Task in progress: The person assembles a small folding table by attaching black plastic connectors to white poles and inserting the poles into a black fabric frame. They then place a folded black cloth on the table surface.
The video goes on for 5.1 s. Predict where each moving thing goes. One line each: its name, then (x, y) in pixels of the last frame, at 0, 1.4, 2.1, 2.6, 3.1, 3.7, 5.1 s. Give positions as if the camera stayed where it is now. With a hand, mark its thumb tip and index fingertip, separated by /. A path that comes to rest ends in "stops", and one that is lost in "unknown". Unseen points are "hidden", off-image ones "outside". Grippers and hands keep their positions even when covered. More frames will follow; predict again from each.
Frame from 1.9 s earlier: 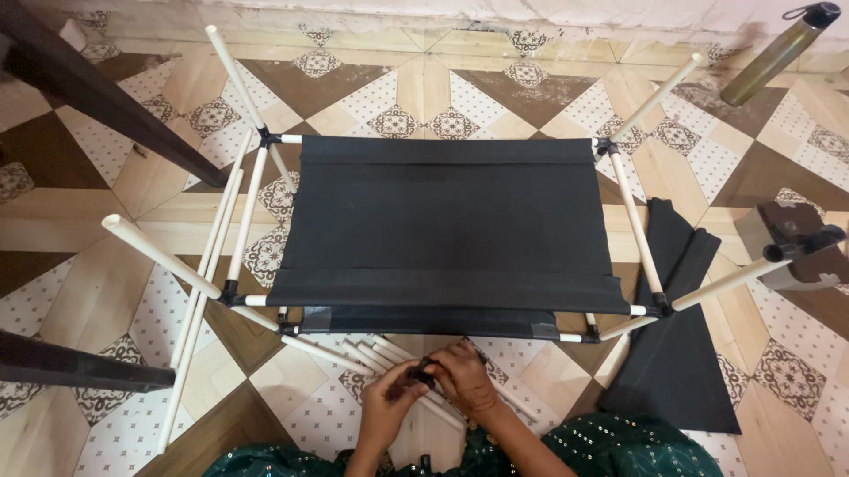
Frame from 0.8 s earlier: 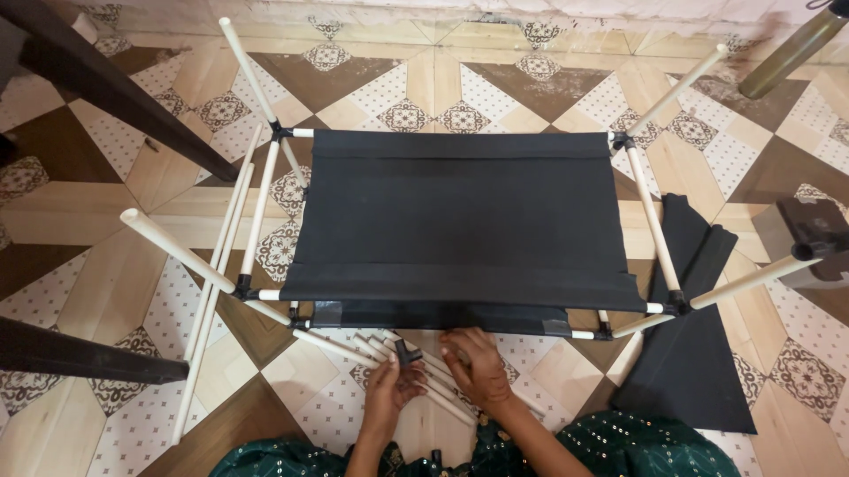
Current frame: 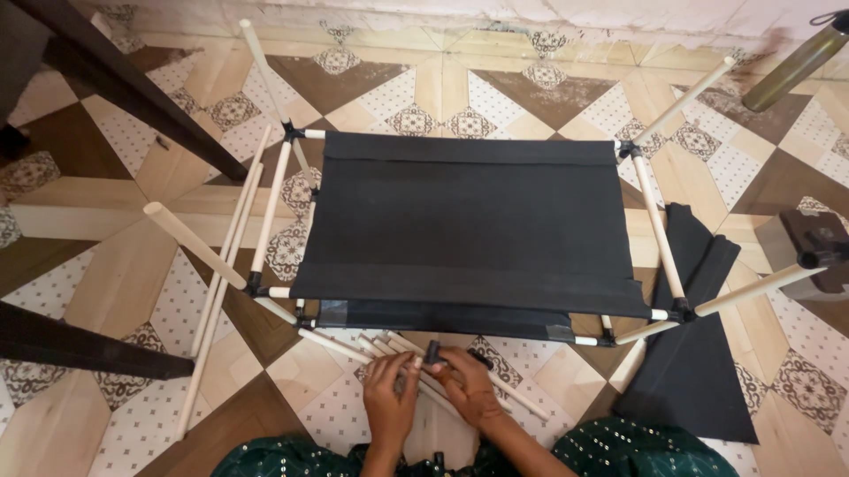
black plastic connector: (432, 355) (460, 330) (431, 366) (375, 279) (234, 182) (149, 198) (144, 219)
left hand: (416, 363)/(410, 356) (408, 361)/(416, 365) (418, 366)/(420, 360) (189, 286)/(181, 269) (166, 253)/(145, 225) (186, 248)/(163, 226) (195, 260)/(188, 235)
right hand: (437, 368)/(433, 354) (464, 342)/(461, 330) (435, 373)/(439, 365) (383, 291)/(392, 284) (240, 178)/(232, 167) (148, 202)/(141, 193) (133, 235)/(151, 211)

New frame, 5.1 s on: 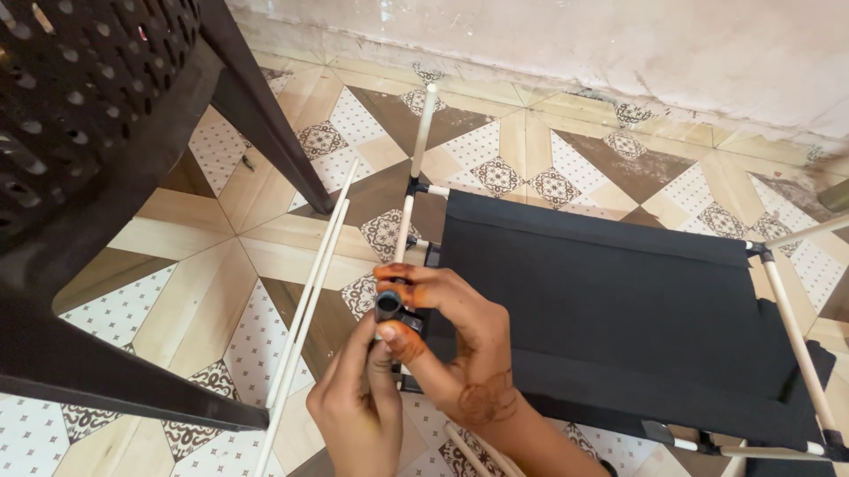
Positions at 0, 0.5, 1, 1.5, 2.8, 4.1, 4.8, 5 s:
black plastic connector: (394, 310) (395, 308) (401, 311) (400, 307) hidden (387, 301) stops
right hand: (384, 328)/(399, 301) (385, 325)/(390, 297) (397, 334)/(393, 308) (397, 318)/(401, 298) (384, 316)/(347, 310) (370, 310)/(357, 300) (363, 303)/(367, 298) (364, 311)/(368, 302)

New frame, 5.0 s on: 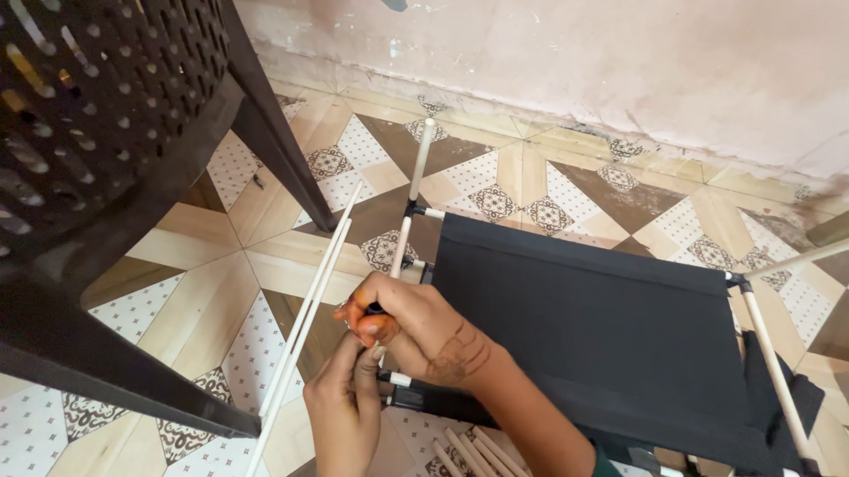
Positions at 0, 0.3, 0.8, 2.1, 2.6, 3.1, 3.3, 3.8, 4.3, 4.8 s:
left hand: (375, 347)/(370, 326) (373, 347)/(367, 326) (373, 349)/(370, 331) (364, 357)/(361, 334) (363, 375)/(359, 351) (361, 383)/(357, 368) (365, 387)/(358, 368) (365, 385)/(359, 366) (361, 386)/(356, 360) (363, 386)/(355, 360)
right hand: (359, 319)/(362, 312) (372, 309)/(363, 310) (359, 325)/(364, 318) (367, 340)/(366, 283) (396, 390)/(381, 369) (382, 388)/(381, 355) (363, 377)/(357, 347) (363, 363)/(349, 359) (381, 366)/(349, 361) (368, 361)/(347, 351)

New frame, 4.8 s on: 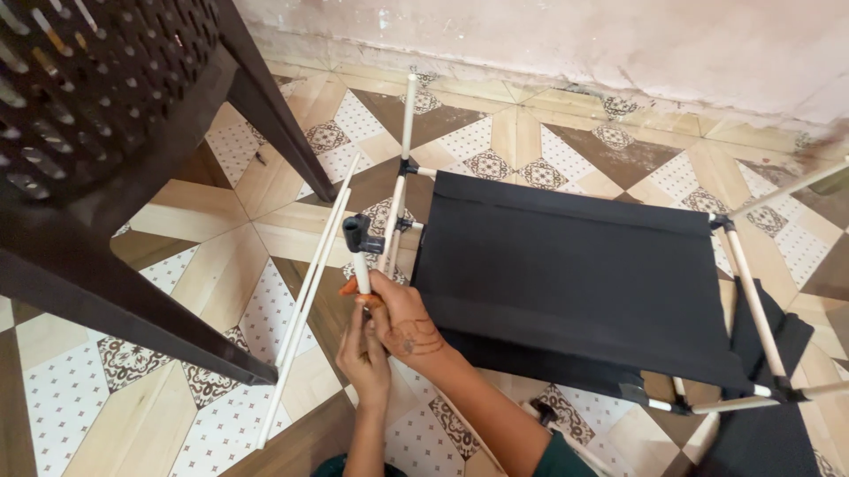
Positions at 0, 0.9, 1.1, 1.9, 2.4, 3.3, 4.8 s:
black plastic connector: (544, 411) (544, 411) (544, 411) (544, 411) (544, 411) (555, 414) (600, 422)
left hand: (369, 326)/(360, 303) (369, 321)/(361, 301) (371, 320)/(361, 300) (388, 358)/(384, 357) (526, 424)/(519, 408) (535, 432)/(527, 411) outside
right hand: (367, 289)/(348, 282) (386, 298)/(350, 292) (377, 299)/(348, 286) (604, 426)/(599, 413) (585, 428)/(584, 410) (571, 430)/(568, 406) (607, 424)/(610, 424)

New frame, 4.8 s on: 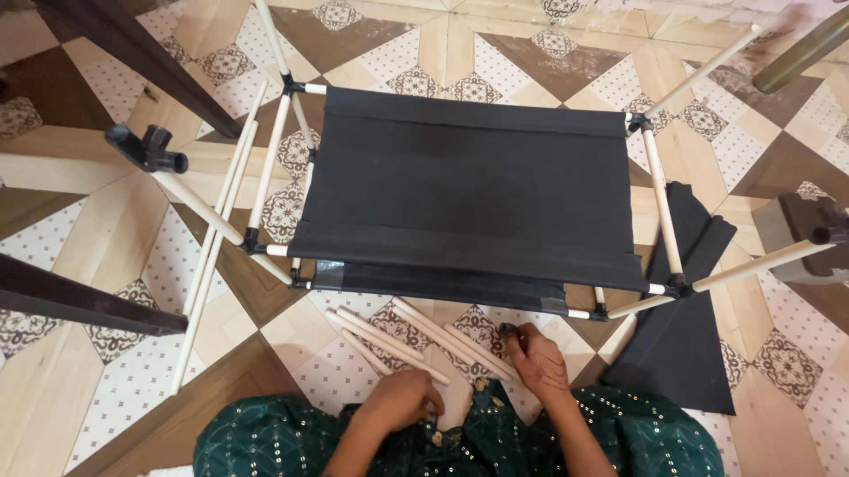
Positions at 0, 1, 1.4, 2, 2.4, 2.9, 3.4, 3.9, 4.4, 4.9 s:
black plastic connector: (430, 419) (433, 370) (434, 351) (448, 312) stops
short white pole: (389, 347) (389, 347) (389, 347) (389, 347) (389, 347) (389, 347) (399, 337) (396, 326) (397, 329) (397, 321)
short white pole: (374, 359) (374, 359) (374, 359) (372, 369) (382, 340) (378, 343) (374, 341) (392, 335) (392, 335) hidden
left hand: (425, 411)/(438, 411) (418, 413)/(435, 425) (427, 359)/(431, 346) (387, 320)/(350, 315) (370, 307)/(357, 321) (375, 332)/(354, 330) (373, 325)/(353, 331) (376, 304)/(366, 308) (366, 304)/(356, 309) (407, 317)/(399, 324)

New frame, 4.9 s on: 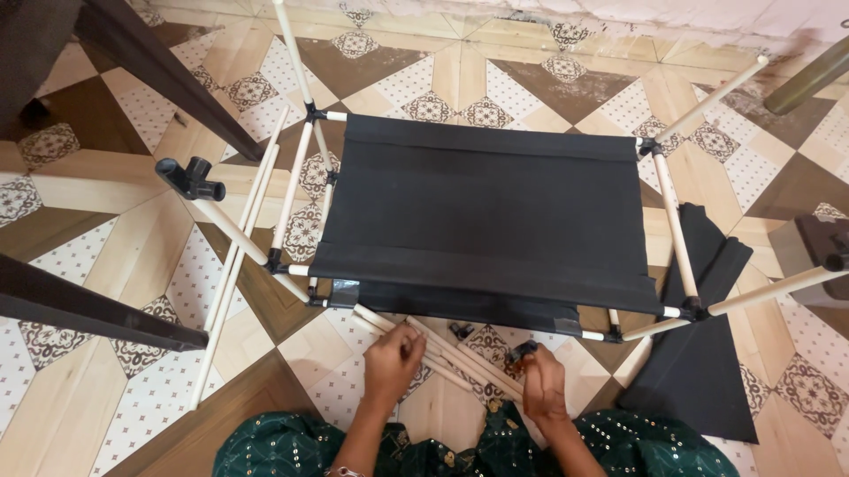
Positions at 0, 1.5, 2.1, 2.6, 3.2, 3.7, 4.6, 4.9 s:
black plastic connector: (524, 351) (489, 364) (521, 339) (523, 331) (527, 339) (727, 334) (768, 61) (776, 53)
left hand: (422, 334)/(414, 341) (494, 376)/(483, 357) (536, 356)/(518, 320) (515, 326)/(521, 316) (516, 341)/(508, 326) (720, 347)/(708, 314) (754, 82)/(741, 75) (748, 82)/(748, 70)
right hand: (532, 355)/(519, 359) (496, 358)/(490, 345) (526, 338)/(517, 345) (526, 336)/(524, 319) (532, 343)/(525, 328) (719, 359)/(721, 323) (801, 52)/(771, 62) (803, 46)/(777, 54)

